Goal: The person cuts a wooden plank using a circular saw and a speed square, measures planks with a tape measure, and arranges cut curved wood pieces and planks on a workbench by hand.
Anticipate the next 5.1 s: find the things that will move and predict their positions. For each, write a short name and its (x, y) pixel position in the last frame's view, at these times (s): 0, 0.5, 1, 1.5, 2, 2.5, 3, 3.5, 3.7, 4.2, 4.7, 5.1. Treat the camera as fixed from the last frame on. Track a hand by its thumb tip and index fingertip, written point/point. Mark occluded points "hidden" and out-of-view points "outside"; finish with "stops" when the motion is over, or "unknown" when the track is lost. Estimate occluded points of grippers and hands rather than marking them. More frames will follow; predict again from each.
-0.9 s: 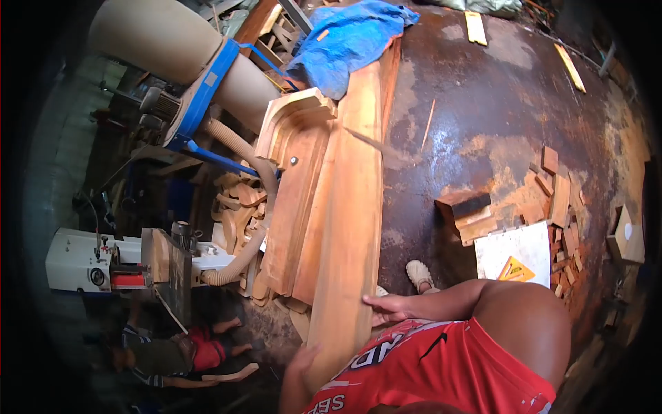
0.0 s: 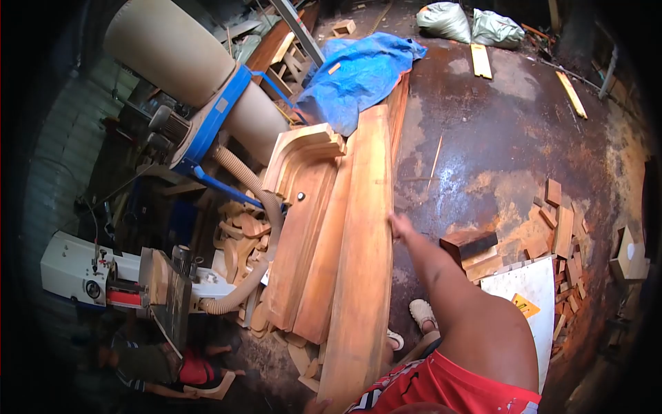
long wooden plank: (364, 259) (362, 270) (373, 304) (375, 328) (354, 408) (357, 400) (424, 361) (407, 395) (411, 393) (444, 381) (500, 365) (525, 375)
left hand: (331, 391)/(333, 390) (329, 390)/(334, 392) outside outside outside outside outside (367, 411)/(357, 413) (377, 408)/(364, 410) (423, 385)/(407, 390) (455, 362)/(437, 361) (467, 336)/(446, 327)
right hand: (388, 212)/(395, 214) (380, 252)/(384, 262) (386, 276)/(386, 284) (402, 272)/(399, 278) (437, 256)/(424, 259) (465, 290)/(440, 289) (511, 309)/(487, 303) (553, 317)/(531, 310) (563, 318)/(544, 310) (591, 327)/(578, 317) (593, 377)/(590, 361) (558, 409)/(558, 392)

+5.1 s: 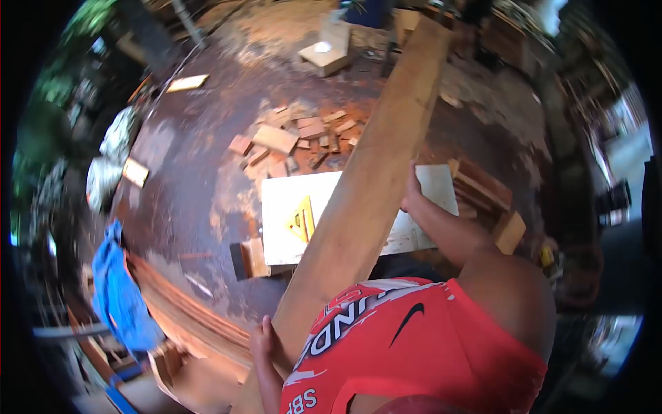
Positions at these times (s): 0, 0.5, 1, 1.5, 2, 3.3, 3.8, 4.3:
long wooden plank: (354, 223) (353, 254) (305, 236) (305, 214) (311, 211) (318, 213) (365, 193) (365, 193)
yellow speed square: (300, 221) (300, 221) (300, 221) (300, 221) (300, 221) (322, 249) (317, 254) (305, 246)
wooden pencil: hidden (346, 207) (346, 207) (346, 207) (346, 207) (321, 246) (344, 222) (374, 224)
left hand: (266, 317)/(267, 327) (244, 283)/(236, 294) (231, 204)/(217, 216) (245, 174)/(235, 185) (251, 166)/(243, 174) (252, 174)/(245, 183) (312, 246)/(319, 229) (316, 255)/(320, 236)
right hand: (410, 162)/(389, 167) (426, 220)/(407, 221) (406, 213)/(389, 210) (380, 196)/(371, 193) (359, 214)/(366, 214) (335, 256)/(329, 253) (347, 238)/(347, 235) (378, 237)/(379, 233)

